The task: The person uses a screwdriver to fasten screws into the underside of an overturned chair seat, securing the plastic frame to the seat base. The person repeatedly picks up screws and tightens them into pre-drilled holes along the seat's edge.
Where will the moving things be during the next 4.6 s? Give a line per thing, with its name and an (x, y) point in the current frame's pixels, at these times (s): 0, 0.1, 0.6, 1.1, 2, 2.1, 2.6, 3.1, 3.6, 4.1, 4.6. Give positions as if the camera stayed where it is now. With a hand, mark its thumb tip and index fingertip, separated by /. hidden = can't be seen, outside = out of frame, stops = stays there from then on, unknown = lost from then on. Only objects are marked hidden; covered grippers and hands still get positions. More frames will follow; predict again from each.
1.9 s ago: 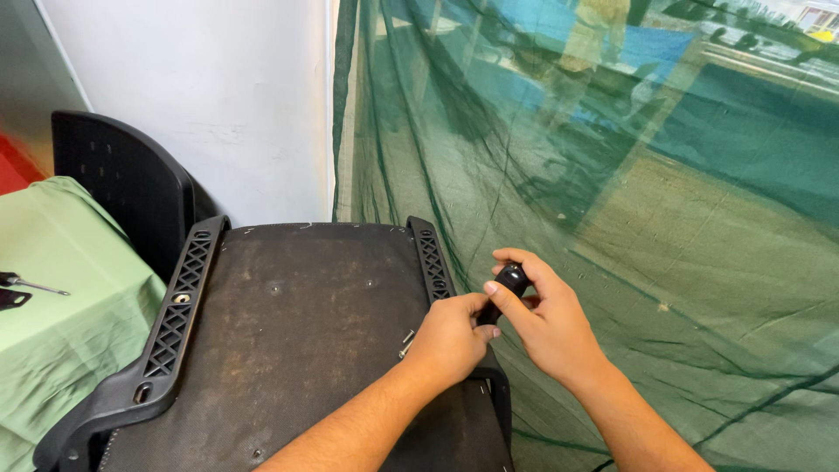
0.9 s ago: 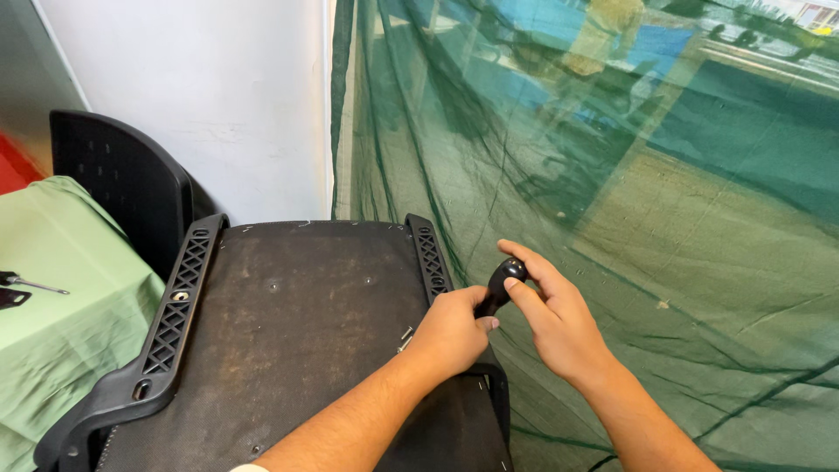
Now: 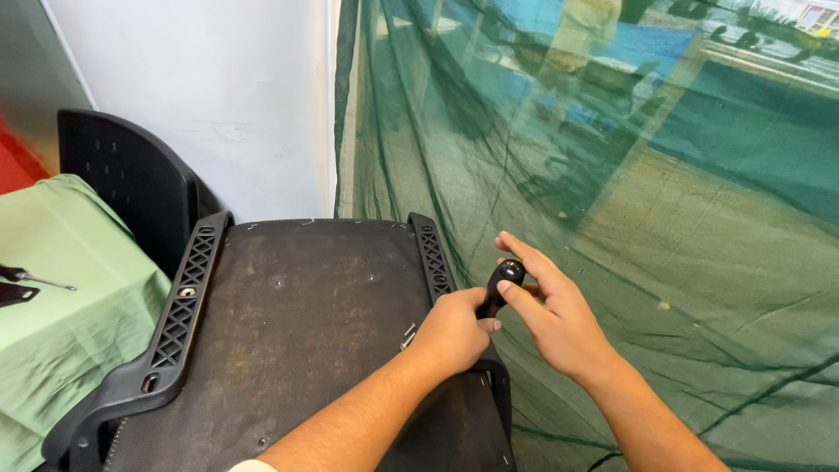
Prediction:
right hand: (505, 284)/(500, 239) (503, 287)/(495, 243) (483, 292)/(487, 266) (504, 285)/(497, 243) (497, 279)/(495, 262) (503, 283)/(500, 236) (484, 288)/(500, 268) (511, 280)/(505, 238) (486, 284)/(496, 269) (497, 282)/(494, 242) (479, 284)/(496, 271)

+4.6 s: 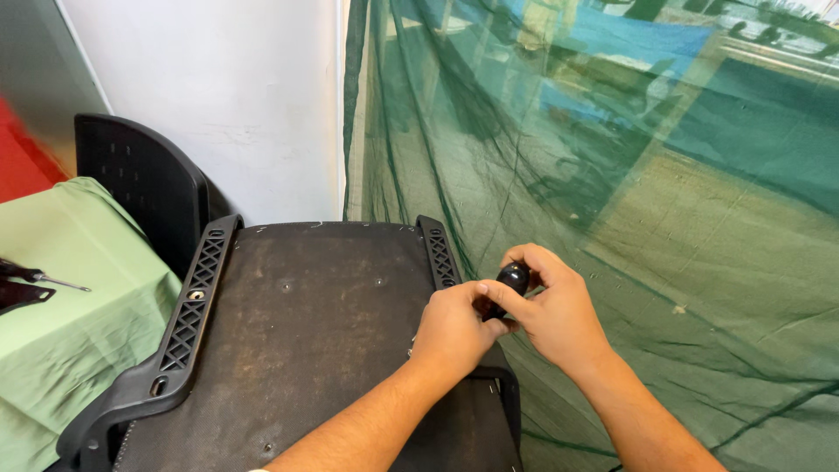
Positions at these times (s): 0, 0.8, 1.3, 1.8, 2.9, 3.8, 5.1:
right hand: (485, 285)/(503, 272) (501, 284)/(504, 260) (500, 283)/(501, 266) (492, 287)/(494, 261) (500, 289)/(498, 253) (512, 284)/(509, 234) (506, 289)/(503, 244)

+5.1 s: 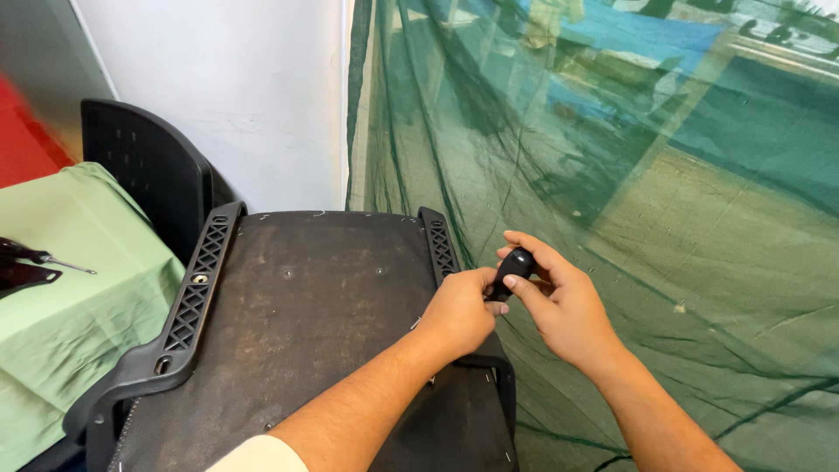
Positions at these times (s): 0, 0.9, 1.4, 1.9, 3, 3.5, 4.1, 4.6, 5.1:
left hand: (508, 306)/(506, 286) (509, 315)/(498, 293) (462, 297)/(497, 275) (466, 304)/(486, 292) (463, 348)/(465, 336) (468, 341)/(466, 339) (468, 347)/(472, 342) stops
right hand: (510, 280)/(508, 236) (519, 273)/(521, 223) (506, 275)/(511, 243) (506, 275)/(527, 249) (515, 273)/(526, 241) (521, 275)/(518, 231) (520, 271)/(515, 231) (501, 276)/(505, 239) (504, 273)/(515, 224)

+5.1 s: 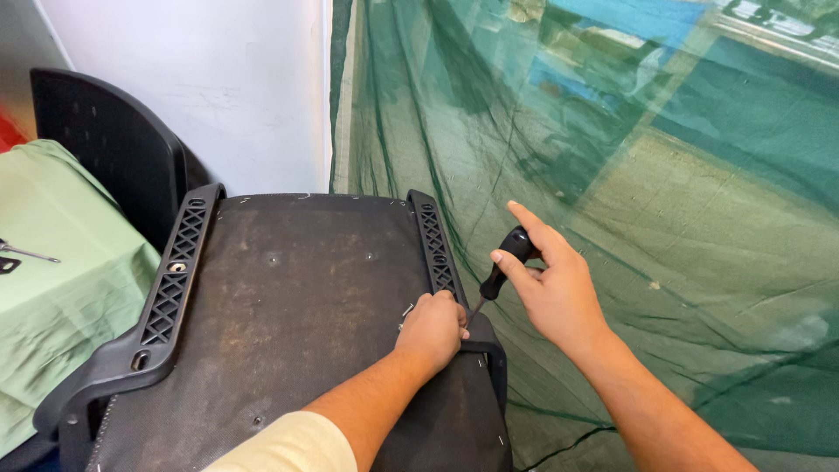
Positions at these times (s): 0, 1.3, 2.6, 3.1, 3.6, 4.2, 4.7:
left hand: (466, 333)/(459, 328) (469, 337)/(466, 334) (478, 339)/(473, 330) (476, 341)/(471, 334) (489, 345)/(476, 326) (503, 312)/(496, 309) (497, 312)/(492, 311)
right hand: (499, 259)/(511, 208) (503, 261)/(494, 220) (509, 266)/(512, 211) (512, 261)/(500, 224) (513, 253)/(516, 220) (531, 256)/(519, 212) (518, 257)/(517, 221)

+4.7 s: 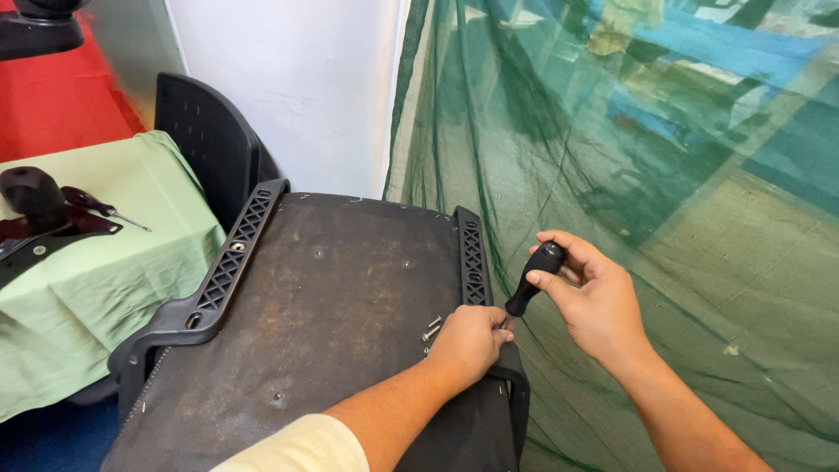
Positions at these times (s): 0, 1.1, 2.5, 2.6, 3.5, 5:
black-handled screwdriver: (528, 286) (517, 286) (528, 287) (530, 286) (532, 288) (509, 290)
left hand: (511, 332)/(507, 330) (494, 356)/(485, 347) (478, 343)/(486, 335) (477, 342)/(485, 333) (474, 330)/(488, 329) (487, 347)/(485, 343)
right hand: (536, 276)/(540, 240) (517, 282)/(527, 237) (541, 279)/(549, 238) (544, 281)/(553, 239) (546, 274)/(554, 237) (517, 277)/(516, 242)

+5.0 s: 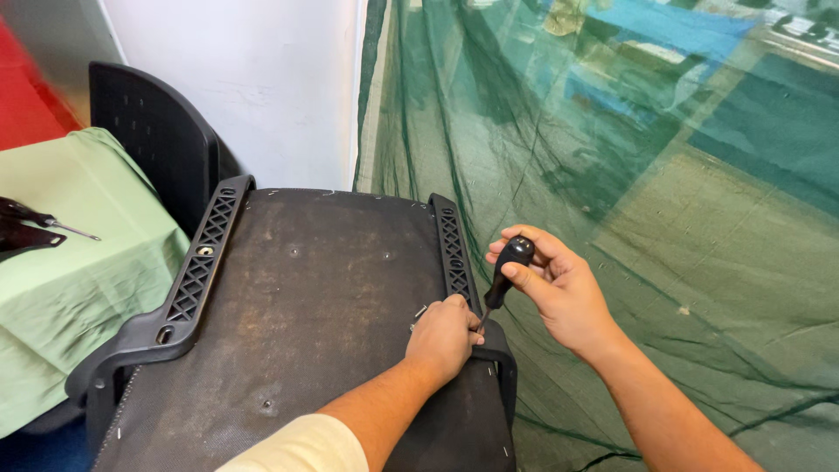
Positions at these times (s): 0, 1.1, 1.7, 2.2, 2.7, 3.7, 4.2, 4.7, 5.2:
black-handled screwdriver: (502, 281) (510, 279) (516, 276) (514, 272) (520, 268) (520, 271) (518, 271) (523, 271) (512, 272)
left hand: (480, 337)/(478, 333) (475, 337)/(477, 337) (508, 328)/(497, 308) (525, 295)/(512, 279) (529, 296)/(516, 285) (525, 303)/(511, 294) (523, 302)/(516, 294) (525, 306)/(512, 294) (502, 319)/(488, 290)
right hand: (509, 268)/(505, 233) (517, 265)/(518, 233) (518, 259)/(531, 229) (511, 254)/(525, 224) (535, 248)/(529, 215) (525, 253)/(524, 229) (526, 256)/(526, 229) (528, 262)/(538, 222) (502, 264)/(507, 236)

